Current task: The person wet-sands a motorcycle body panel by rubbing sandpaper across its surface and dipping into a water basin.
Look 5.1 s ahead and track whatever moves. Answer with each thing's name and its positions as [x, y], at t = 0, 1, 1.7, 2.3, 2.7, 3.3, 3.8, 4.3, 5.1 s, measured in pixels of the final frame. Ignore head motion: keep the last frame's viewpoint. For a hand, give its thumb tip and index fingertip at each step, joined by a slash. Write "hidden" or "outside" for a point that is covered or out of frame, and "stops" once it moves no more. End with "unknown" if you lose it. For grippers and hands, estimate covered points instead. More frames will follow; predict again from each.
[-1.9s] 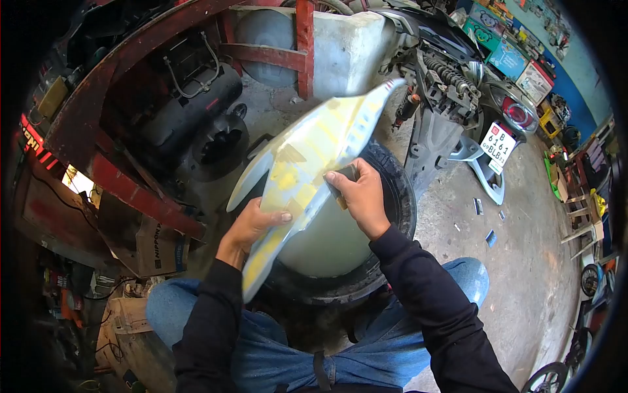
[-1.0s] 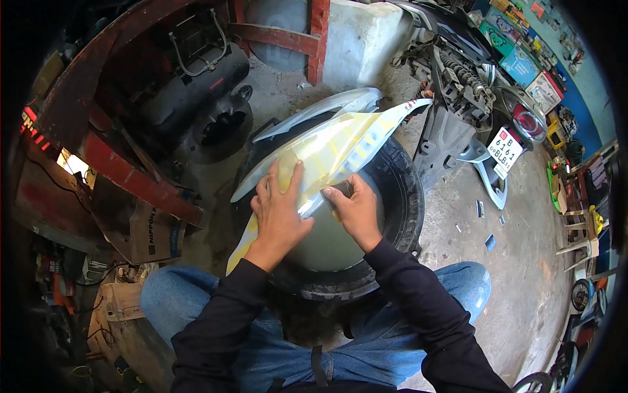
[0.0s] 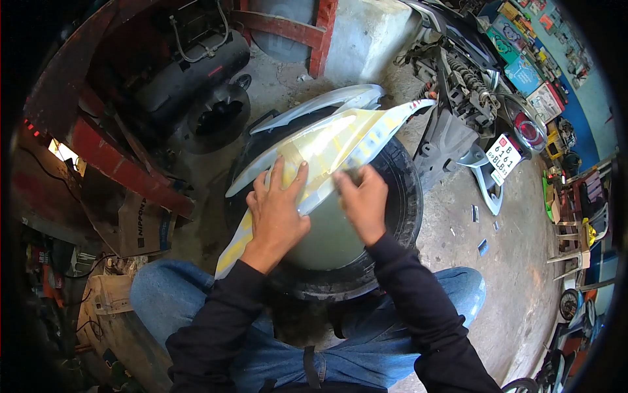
small folded piece of sandpaper: [349, 177] [340, 187] [353, 181] [332, 229] [336, 228] [350, 174] [353, 165] [344, 169] [353, 169]
right hand: [338, 170]/[345, 177] [332, 179]/[348, 188] [339, 173]/[353, 181] [330, 224]/[331, 217] [333, 217]/[326, 212] [343, 203]/[330, 185] [343, 195]/[338, 179] [341, 193]/[332, 179] [349, 186]/[347, 170]

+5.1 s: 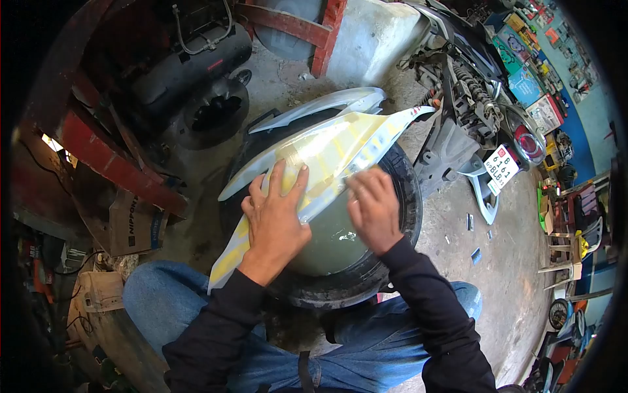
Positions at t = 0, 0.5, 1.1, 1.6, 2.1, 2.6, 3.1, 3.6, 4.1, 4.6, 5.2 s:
small folded piece of sandpaper: [357, 178] [356, 171] [347, 178] [346, 177] [344, 180] [347, 183] [359, 177] [353, 178] [365, 167] [371, 164] [350, 176]
left hand: [293, 221]/[304, 170] [294, 221]/[306, 170] [300, 213]/[313, 166] [291, 210]/[308, 162] [292, 209]/[307, 164] [292, 209]/[307, 163] [294, 210]/[308, 163] [294, 207]/[308, 161] stops
right hand: [352, 195]/[351, 178] [347, 196]/[342, 179] [334, 207]/[328, 191] [335, 207]/[328, 190] [330, 210]/[326, 189] [335, 210]/[329, 188] [340, 205]/[337, 188] [347, 196]/[344, 178] [354, 192]/[350, 174] [356, 191]/[356, 169] [338, 206]/[332, 187]

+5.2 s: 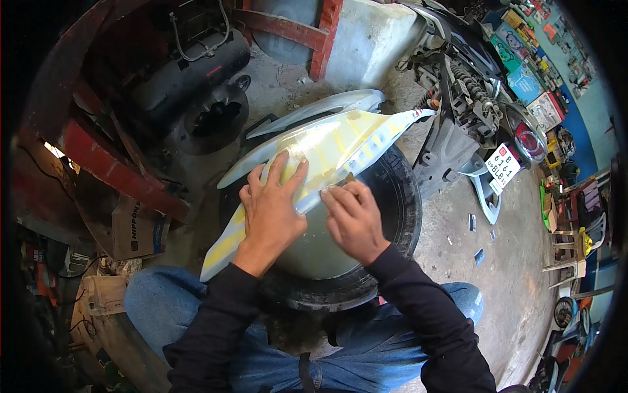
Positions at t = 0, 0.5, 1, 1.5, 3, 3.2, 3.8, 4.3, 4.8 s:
small folded piece of sandpaper: [345, 180] [352, 176] [353, 173] [355, 168] [353, 178] [349, 180] [358, 168] [367, 170] [359, 170]
right hand: [334, 210]/[328, 191] [340, 204]/[331, 188] [342, 199]/[339, 179] [339, 201]/[335, 180] [339, 196]/[338, 175] [331, 207]/[329, 186] [339, 194]/[337, 175] [350, 193]/[351, 171] [342, 193]/[342, 173]

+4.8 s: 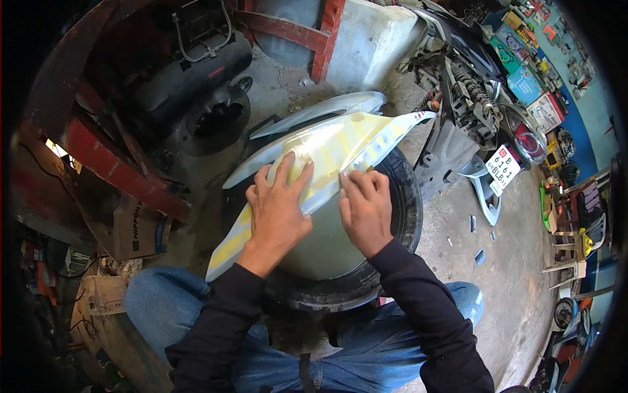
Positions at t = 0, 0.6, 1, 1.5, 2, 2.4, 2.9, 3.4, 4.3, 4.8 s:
small folded piece of sandpaper: [361, 171] [340, 192] [362, 174] hidden hidden hidden hidden hidden hidden hidden
right hand: [344, 193]/[344, 174] [328, 217]/[324, 197] [346, 199]/[347, 176] [343, 216]/[343, 176] [331, 236]/[317, 199] [359, 210]/[355, 169] [360, 210]/[353, 169] [357, 219]/[347, 179] [356, 215]/[348, 174] [356, 208]/[355, 164]

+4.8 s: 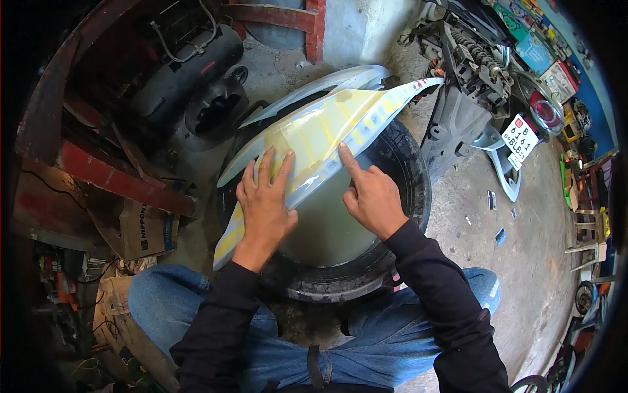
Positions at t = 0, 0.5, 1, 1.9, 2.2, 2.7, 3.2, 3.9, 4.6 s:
small folded piece of sandpaper: hidden hidden hidden [349, 177] [342, 150] [356, 143] stops
right hand: [352, 189]/[344, 142] [339, 208]/[323, 162] [347, 198]/[324, 157] [349, 179]/[337, 149] [343, 175]/[335, 155] [347, 170]/[335, 146] [348, 175]/[338, 152] stops

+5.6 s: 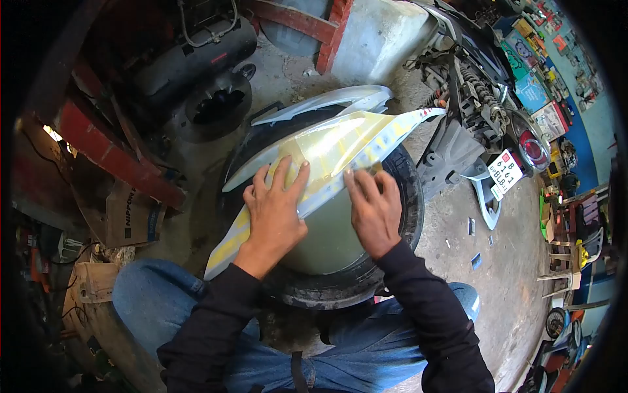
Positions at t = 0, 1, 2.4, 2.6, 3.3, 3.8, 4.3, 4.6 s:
small folded piece of sandpaper: [369, 169] [370, 164] [364, 168] [364, 170] [365, 168] [383, 174] [352, 224] hidden
left hand: [291, 215]/[306, 166] [289, 213]/[304, 165] [284, 218]/[302, 167] [285, 217]/[302, 167] [287, 221]/[302, 169] [289, 220]/[303, 169] [318, 217]/[350, 186] [326, 224]/[344, 188]
right hand: [358, 195]/[352, 169] [356, 191]/[347, 166] [355, 196]/[346, 169] [355, 196]/[346, 169] [356, 196]/[346, 171] [376, 196]/[366, 171] [356, 209]/[349, 206] [338, 218]/[336, 216]

